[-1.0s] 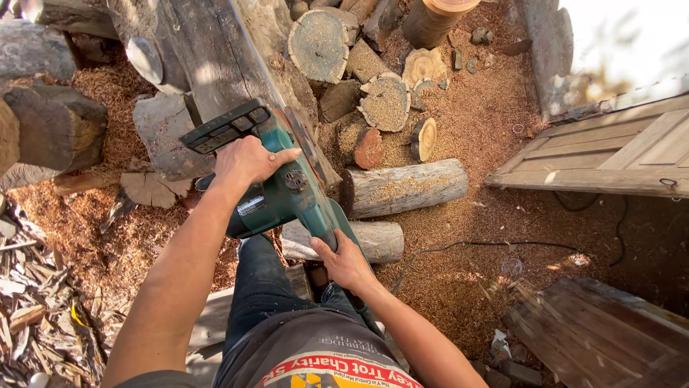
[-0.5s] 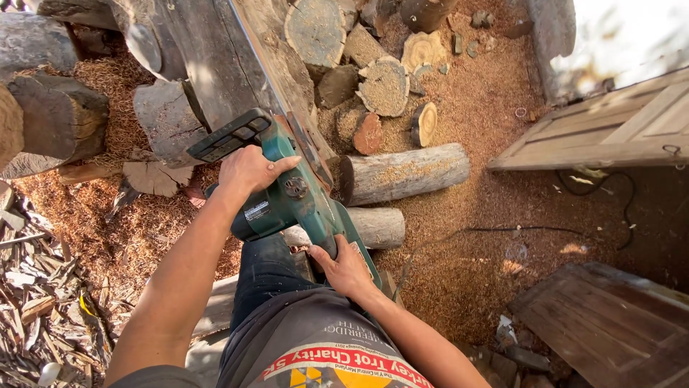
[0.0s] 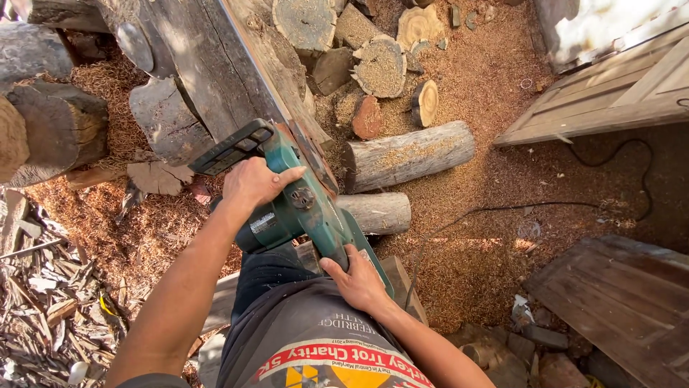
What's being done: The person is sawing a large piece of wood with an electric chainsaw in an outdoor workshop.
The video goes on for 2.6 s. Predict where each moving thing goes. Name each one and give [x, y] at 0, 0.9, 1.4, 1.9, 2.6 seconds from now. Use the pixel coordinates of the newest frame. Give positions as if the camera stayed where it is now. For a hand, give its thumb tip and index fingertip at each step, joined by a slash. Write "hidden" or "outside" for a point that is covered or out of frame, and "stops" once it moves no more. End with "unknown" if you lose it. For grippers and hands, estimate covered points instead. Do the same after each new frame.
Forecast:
green electric chainsaw: [286, 195] [290, 195] [264, 174] [255, 150] [241, 134]
left hand: [304, 172]/[266, 184] [309, 173]/[268, 188] [280, 152]/[243, 167] [271, 125]/[232, 146] [253, 107]/[214, 125]
right hand: [322, 261]/[341, 250] [326, 265]/[345, 253] [296, 248]/[319, 236] [282, 230]/[310, 216] [268, 218]/[297, 199]

